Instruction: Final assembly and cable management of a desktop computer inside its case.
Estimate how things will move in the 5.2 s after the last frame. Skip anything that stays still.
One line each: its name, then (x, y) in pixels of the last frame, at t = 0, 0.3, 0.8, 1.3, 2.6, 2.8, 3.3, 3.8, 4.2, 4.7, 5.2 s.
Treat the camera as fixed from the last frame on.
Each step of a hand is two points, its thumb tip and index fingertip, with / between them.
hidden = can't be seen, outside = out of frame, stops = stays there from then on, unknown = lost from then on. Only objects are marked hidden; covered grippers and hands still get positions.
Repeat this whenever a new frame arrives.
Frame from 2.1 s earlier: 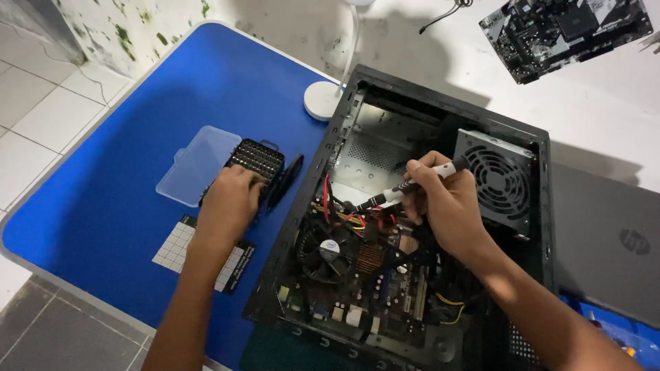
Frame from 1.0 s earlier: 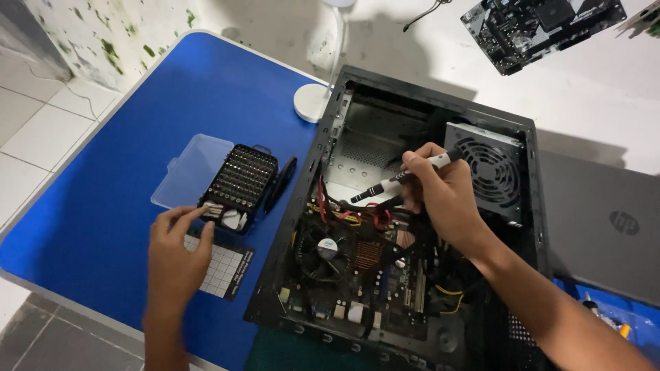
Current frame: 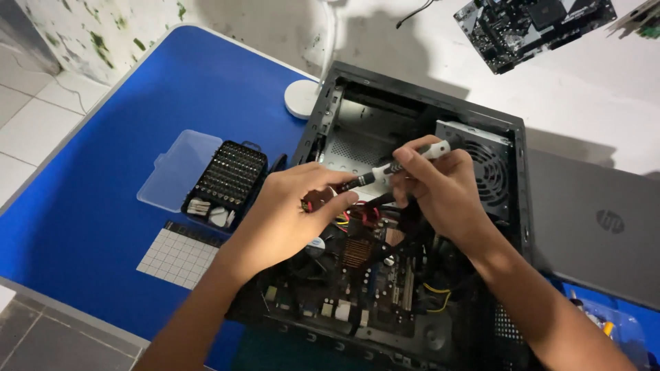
black and white precision screwdriver: (392, 168) (420, 157) (426, 172) (439, 221) (314, 123) (319, 117) (321, 114) (324, 120) (327, 126) stops
bundle of black, red and yellow computer cables: (359, 215) (359, 215) (359, 215) (359, 215) (342, 215) (341, 215) (339, 218) stops
left hand: (351, 193)/(358, 174) (401, 188)/(404, 163) (440, 198)/(417, 198) (416, 236)/(416, 234) (296, 158)/(291, 114) (302, 129)/(302, 128) (307, 145)/(308, 114) (305, 158)/(312, 129) (304, 146)/(312, 132) (304, 138)/(312, 133) (304, 147)/(311, 132)
right hand: (403, 152)/(394, 157) (413, 151)/(407, 151) (442, 197)/(439, 197) (438, 326)/(428, 324) (313, 173)/(319, 157) (317, 174)/(320, 165) (317, 179)/(327, 171) (324, 180)/(336, 182) (325, 185)/(336, 182) (320, 186)/(327, 190) (318, 188)/(327, 192)

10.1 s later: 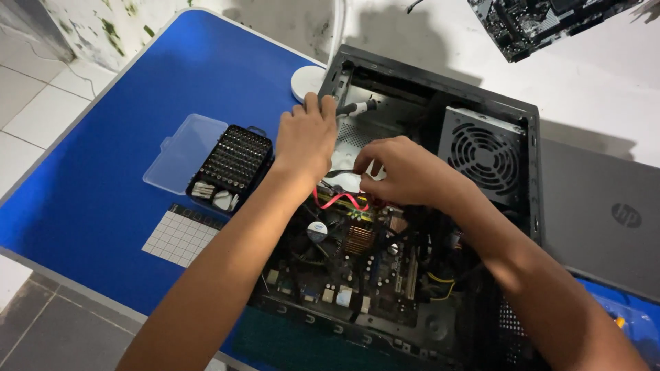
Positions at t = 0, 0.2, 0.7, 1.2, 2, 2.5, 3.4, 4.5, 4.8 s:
black and white precision screwdriver: (339, 111) (339, 113) (355, 115) (360, 153) (372, 155) (370, 154) (360, 138) (351, 155) (352, 156)
left hand: (312, 148)/(323, 109) (314, 151)/(324, 108) (329, 129)/(344, 100) (348, 185)/(349, 172) (357, 179)/(352, 175) (355, 191)/(348, 176) (333, 187)/(340, 159) (330, 184)/(326, 183) (327, 188)/(325, 186)
right hand: (356, 182)/(358, 175) (361, 176)/(363, 164) (380, 162)/(376, 162) (398, 180)/(386, 180) (378, 189)/(380, 184) (381, 203)/(382, 198) (352, 190)/(357, 181) (351, 200)/(351, 191) (347, 202)/(353, 193)

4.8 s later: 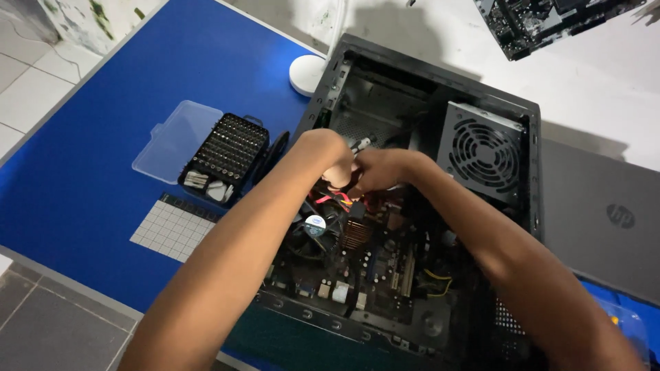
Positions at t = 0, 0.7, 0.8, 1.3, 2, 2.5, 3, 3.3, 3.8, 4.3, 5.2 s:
black and white precision screwdriver: (354, 150) (354, 151) (353, 151) (354, 150) (354, 148) (355, 148) (381, 132) (399, 134) (457, 173) (443, 204) (432, 202)
bundle of black, red and yellow computer cables: (350, 199) (350, 201) (349, 201) (351, 201) (352, 197) (353, 197) (368, 196) (371, 199) (366, 191) stops
left hand: (328, 183)/(325, 181) (339, 186)/(330, 179) (336, 184)/(327, 179) (336, 185)/(336, 170) (334, 180)/(320, 180) (333, 181)/(323, 177) (363, 163)/(367, 137) (383, 167)/(384, 143) (433, 194)/(438, 169) (421, 226)/(425, 213) (413, 239)/(406, 242)
right hand: (347, 197)/(353, 188) (354, 201)/(362, 192) (354, 201)/(362, 191) (352, 198)/(358, 182) (354, 194)/(355, 190) (353, 196)/(357, 188) (387, 192)/(396, 190) (396, 229)/(408, 234) (421, 258)/(431, 248) (419, 242)/(425, 245) (425, 253)/(432, 250)

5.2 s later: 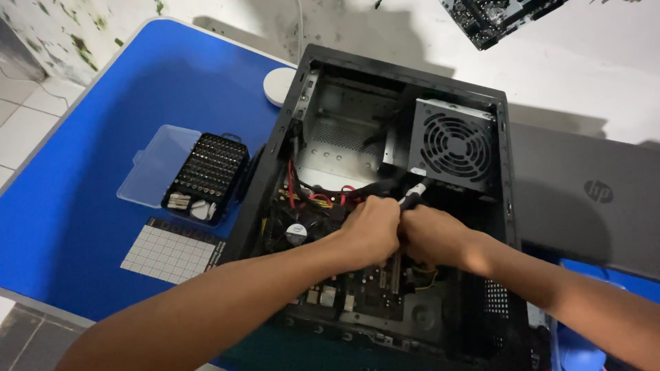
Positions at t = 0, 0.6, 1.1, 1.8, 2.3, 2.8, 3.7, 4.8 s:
black and white precision screwdriver: (403, 201) (414, 170) (427, 177) (445, 169) (437, 191) (435, 211) (255, 128) (169, 220)
left hand: (388, 239)/(382, 242) (421, 207)/(403, 175) (432, 193)/(429, 164) (394, 211)/(384, 210) (385, 219)/(387, 223) (389, 201)/(389, 215) (246, 181)/(256, 162) (171, 252)/(171, 240)
right hand: (406, 251)/(413, 247) (416, 199)/(422, 203) (428, 183)/(429, 142) (435, 164)/(420, 155) (411, 192)/(424, 209) (416, 217)/(419, 226) (238, 143)/(239, 130) (192, 241)/(194, 237)

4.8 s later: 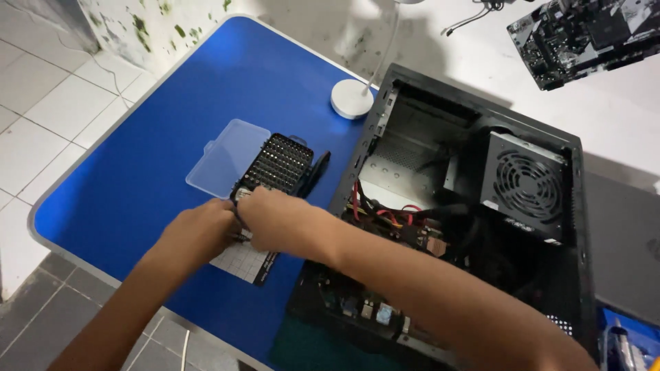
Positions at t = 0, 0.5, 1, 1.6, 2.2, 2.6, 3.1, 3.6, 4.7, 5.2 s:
screwdriver bit case with clear hinged lid: (256, 165) (256, 165) (256, 165) (277, 161) (272, 147) (259, 152) (270, 167) (275, 168) (278, 168) (286, 166)
left hand: (233, 242)/(233, 230) (254, 211)/(243, 206) (218, 172)/(191, 164) (203, 168)/(198, 157) (210, 156)/(205, 148) (215, 153)/(210, 148) (252, 174)/(248, 157) (286, 212)/(283, 186) (289, 211)/(287, 190) (297, 176)/(288, 162)
right hand: (261, 236)/(263, 232) (388, 199)/(398, 200) (376, 179)/(373, 178) (333, 153)/(336, 161) (291, 125)/(282, 125) (272, 128)/(242, 106) (273, 142)/(270, 131) (313, 169)/(292, 158) (319, 154)/(319, 162) (312, 145)/(316, 140)

